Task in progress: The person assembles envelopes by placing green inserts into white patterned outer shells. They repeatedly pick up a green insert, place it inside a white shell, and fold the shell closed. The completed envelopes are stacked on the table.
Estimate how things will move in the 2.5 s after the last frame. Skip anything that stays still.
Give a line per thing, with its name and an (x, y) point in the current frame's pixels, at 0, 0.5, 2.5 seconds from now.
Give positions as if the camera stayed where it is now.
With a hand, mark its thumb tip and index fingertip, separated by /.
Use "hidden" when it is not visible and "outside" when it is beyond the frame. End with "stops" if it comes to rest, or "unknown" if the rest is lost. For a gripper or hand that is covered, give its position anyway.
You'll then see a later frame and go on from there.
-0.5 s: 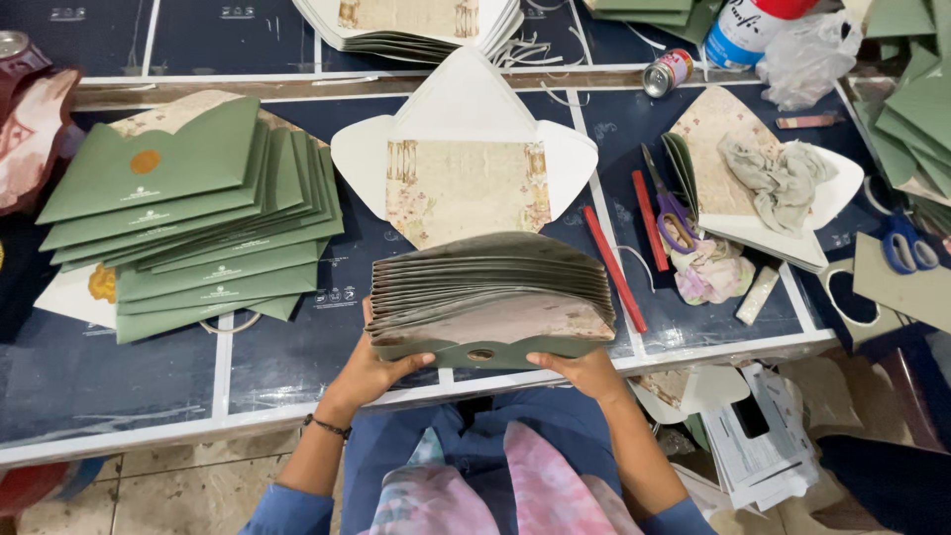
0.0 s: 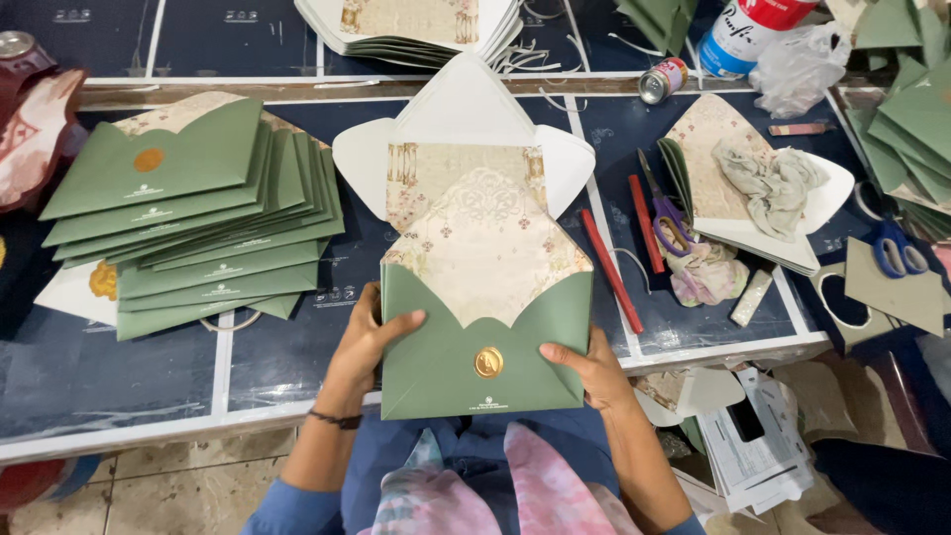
stack of green envelopes with gold seals: (484, 315) (497, 291) (855, 178)
stack of white patterned shells: (761, 201) (761, 201) (321, 122)
left hand: (429, 311)/(410, 292) (431, 301)/(420, 289) (146, 183)/(157, 164)
right hand: (536, 348)/(551, 316) (598, 346)/(590, 320) (872, 226)/(864, 227)

